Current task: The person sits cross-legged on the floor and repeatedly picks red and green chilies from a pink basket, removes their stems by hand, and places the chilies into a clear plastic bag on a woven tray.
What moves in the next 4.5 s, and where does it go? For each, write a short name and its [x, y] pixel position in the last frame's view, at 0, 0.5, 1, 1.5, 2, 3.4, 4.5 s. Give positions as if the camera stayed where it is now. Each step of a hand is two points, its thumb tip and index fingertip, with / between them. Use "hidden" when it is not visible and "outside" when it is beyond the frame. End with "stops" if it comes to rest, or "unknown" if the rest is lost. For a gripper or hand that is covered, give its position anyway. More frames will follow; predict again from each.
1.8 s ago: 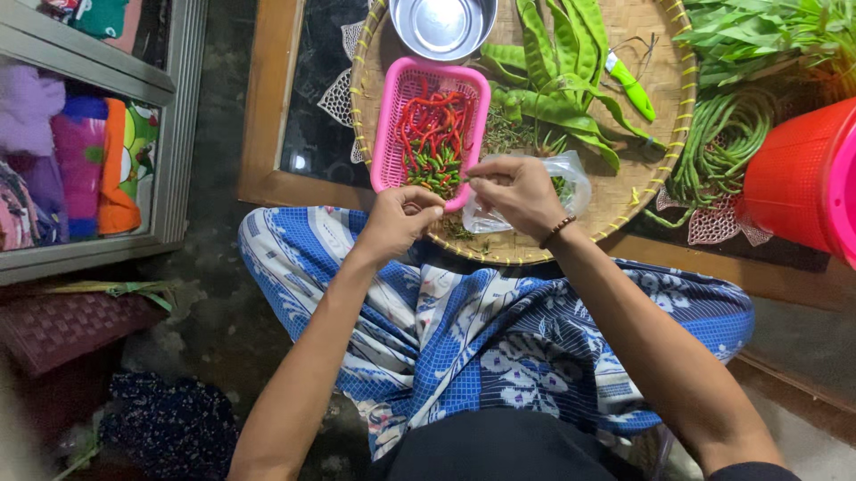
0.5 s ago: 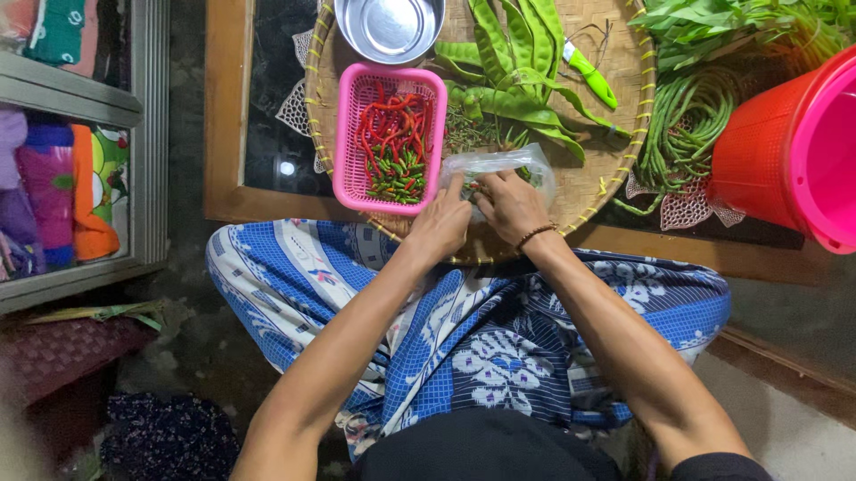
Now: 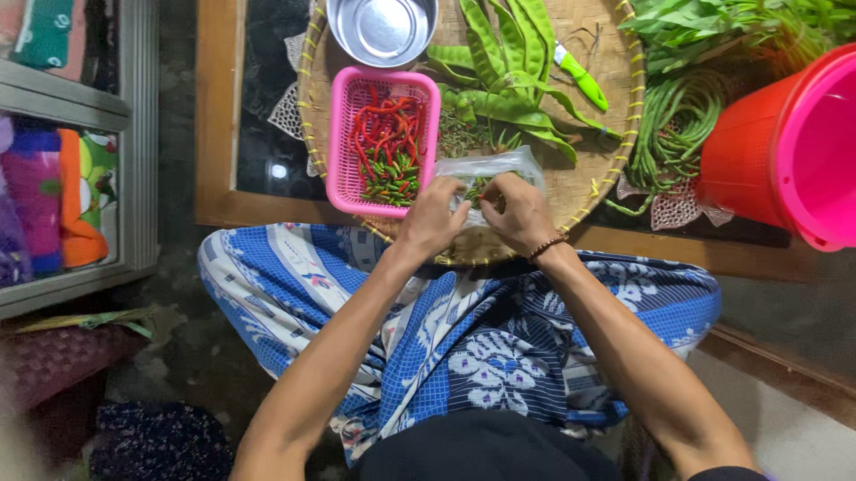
clear plastic bag of chilies: [490, 180] [479, 189] [479, 189] [460, 195] [486, 185] [470, 194] [470, 194]
small green chili: [477, 195] [444, 208] [424, 186] hidden hidden hidden hidden
small green chili: hidden hidden hidden hidden hidden [422, 201] [425, 177]
left hand: [469, 203]/[464, 188] [442, 214]/[442, 209] [411, 232]/[412, 222] [429, 218]/[438, 213] [458, 228]/[458, 217] [422, 206]/[414, 204] [428, 230]/[412, 231]
right hand: [484, 202]/[490, 196] [450, 214]/[446, 209] [430, 191]/[427, 184] [471, 183]/[471, 178] [491, 214]/[490, 198] [428, 213]/[432, 200] [432, 186]/[431, 174]

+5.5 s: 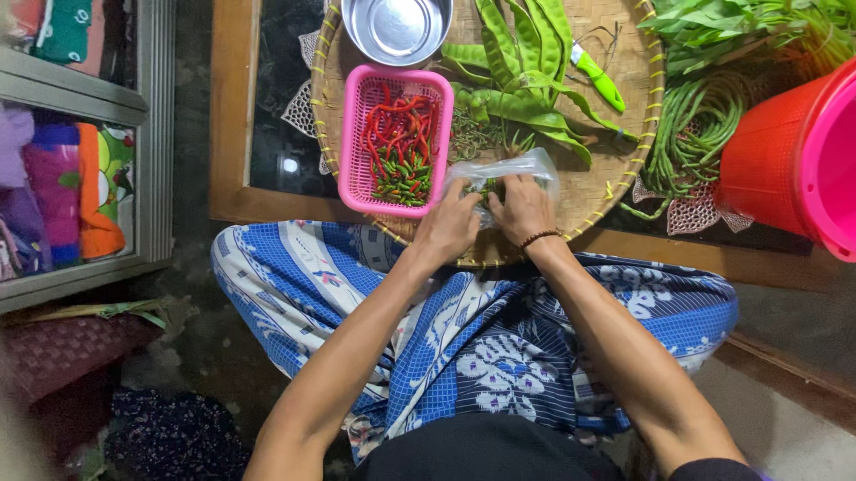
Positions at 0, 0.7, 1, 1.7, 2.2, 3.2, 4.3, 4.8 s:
clear plastic bag of chilies: [502, 182] [488, 185] [488, 185] [488, 185] [488, 185] [492, 184] [476, 182] [476, 182]
small green chili: hidden [486, 199] [446, 199] [426, 195] [406, 175] hidden hidden hidden
small green chili: hidden hidden hidden hidden hidden hidden [458, 194] [443, 202]
left hand: [476, 217]/[477, 197] [486, 204]/[484, 191] [443, 206]/[441, 198] [415, 206]/[420, 200] [406, 185]/[406, 166] [476, 237]/[458, 225] [454, 198]/[453, 192] [438, 200]/[448, 206]
right hand: [490, 195]/[501, 179] [492, 198]/[489, 194] [453, 207]/[453, 199] [450, 197]/[448, 199] [467, 251]/[467, 240] [506, 200]/[514, 178] [465, 195]/[462, 189] [453, 200]/[448, 198]

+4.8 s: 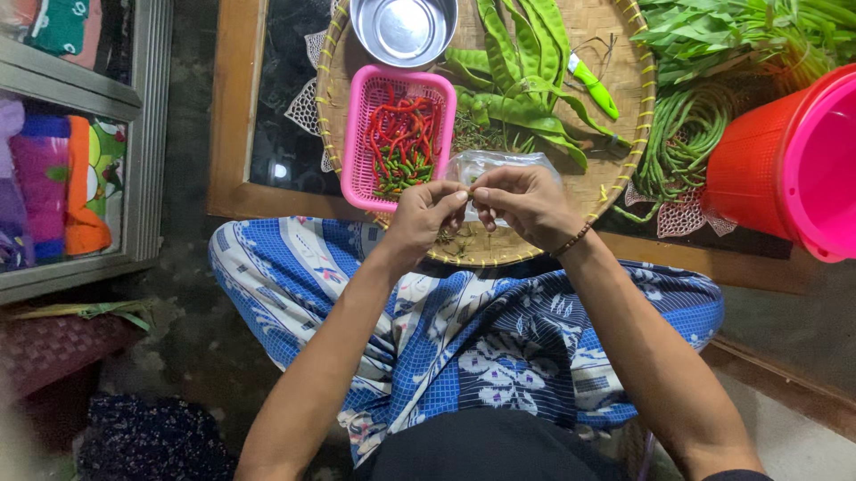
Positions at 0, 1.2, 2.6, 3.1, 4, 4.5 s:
clear plastic bag of chilies: [502, 176] [511, 185] [505, 178] [505, 178] [506, 185] [517, 185]
small green chili: hidden hidden [492, 187] [473, 195] hidden hidden
left hand: [464, 194]/[473, 200] [503, 206]/[502, 200] [494, 192]/[489, 187] [468, 196]/[472, 195] [496, 203]/[498, 197] [506, 229]/[506, 215]
right hand: [481, 193]/[475, 191] [519, 218]/[516, 214] [501, 193]/[494, 184] [484, 195]/[476, 192] [520, 198]/[515, 194] [523, 209]/[524, 197]

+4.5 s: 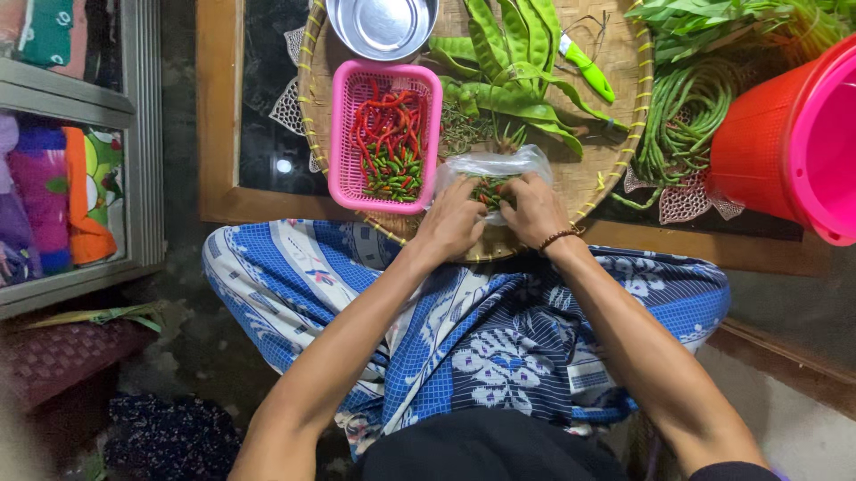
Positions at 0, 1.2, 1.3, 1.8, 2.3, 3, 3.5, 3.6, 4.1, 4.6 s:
small green chili: hidden hidden hidden [455, 191] [434, 192] [365, 158] hidden hidden hidden hidden
left hand: [484, 225]/[485, 210] [430, 169]/[430, 160] [439, 176]/[437, 166] [452, 195]/[454, 187] [428, 197]/[431, 188] [364, 160]/[358, 149] [481, 200]/[479, 191] [478, 195]/[479, 170] [485, 216]/[474, 181] [481, 193]/[480, 185]
right hand: [501, 203]/[502, 191] [469, 189]/[471, 185] [468, 198]/[473, 192] [456, 197]/[463, 193] [437, 201]/[440, 194] [438, 228]/[451, 227] [523, 178]/[516, 157] [529, 180]/[527, 144] [516, 183]/[519, 172] [486, 198]/[491, 190]

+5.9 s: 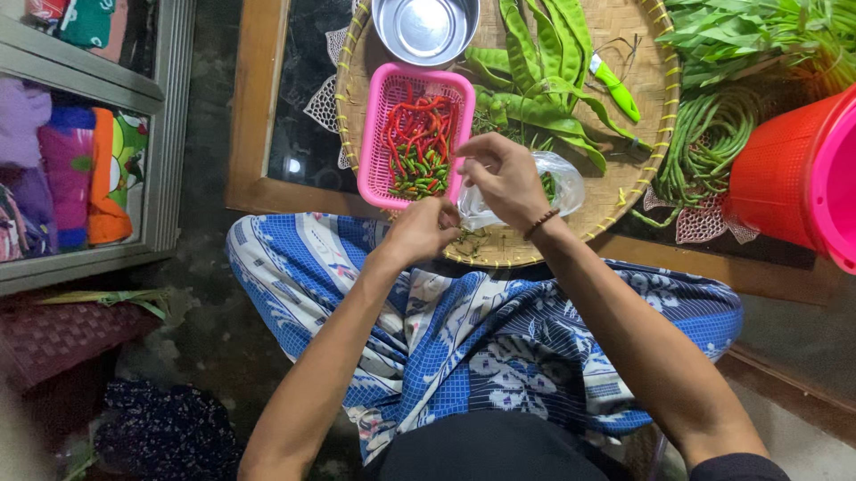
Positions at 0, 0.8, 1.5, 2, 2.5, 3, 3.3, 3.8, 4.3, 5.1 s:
clear plastic bag of chilies: [538, 187] [536, 185] [521, 183] [521, 183] [521, 183] [521, 183] [521, 183] [539, 187] [528, 184] [529, 184]
small green chili: hidden hidden [538, 192] [516, 191] [502, 193] [454, 161] [432, 145] hidden hidden hidden
left hand: [455, 234]/[453, 224] [515, 206]/[521, 197] [534, 194]/[534, 185] [513, 190]/[511, 186] [498, 196]/[497, 187] [453, 167]/[451, 159] [428, 156]/[428, 135] [502, 213]/[504, 208] [511, 200]/[509, 186] [499, 232]/[486, 212]
right hand: [468, 163]/[462, 152] [546, 207]/[550, 193] [548, 194]/[543, 188] [522, 191]/[517, 185] [510, 196]/[509, 195] [513, 193]/[510, 204] [500, 230]/[497, 226] [504, 201]/[505, 194] [526, 199]/[530, 192] [522, 210]/[525, 194]

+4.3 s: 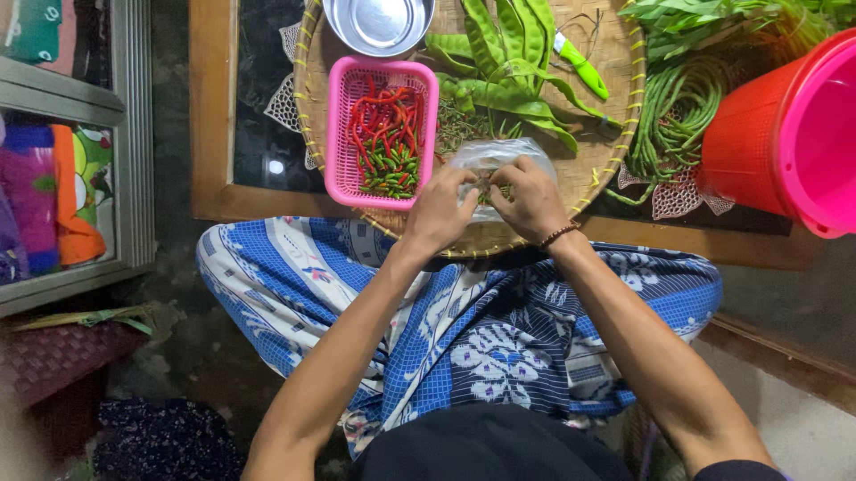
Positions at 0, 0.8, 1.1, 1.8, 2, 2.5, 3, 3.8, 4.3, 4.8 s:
small green chili: hidden hidden hidden [494, 184] [470, 186] [417, 197] [435, 195] hidden hidden hidden
left hand: [475, 193]/[473, 179] [471, 225]/[456, 205] [483, 210]/[473, 192] [486, 188]/[486, 179] [468, 195]/[463, 186] [414, 203]/[412, 193] [428, 196]/[433, 194] [474, 196]/[482, 190] [481, 198]/[497, 152] [484, 213]/[488, 188]
right hand: [493, 190]/[496, 182] [492, 201]/[494, 184] [498, 196]/[504, 186] [503, 190]/[506, 177] [475, 192]/[476, 185] [427, 200]/[428, 193] [444, 190]/[443, 191] [493, 232]/[482, 230] [527, 186]/[535, 163] [517, 188]/[520, 169]

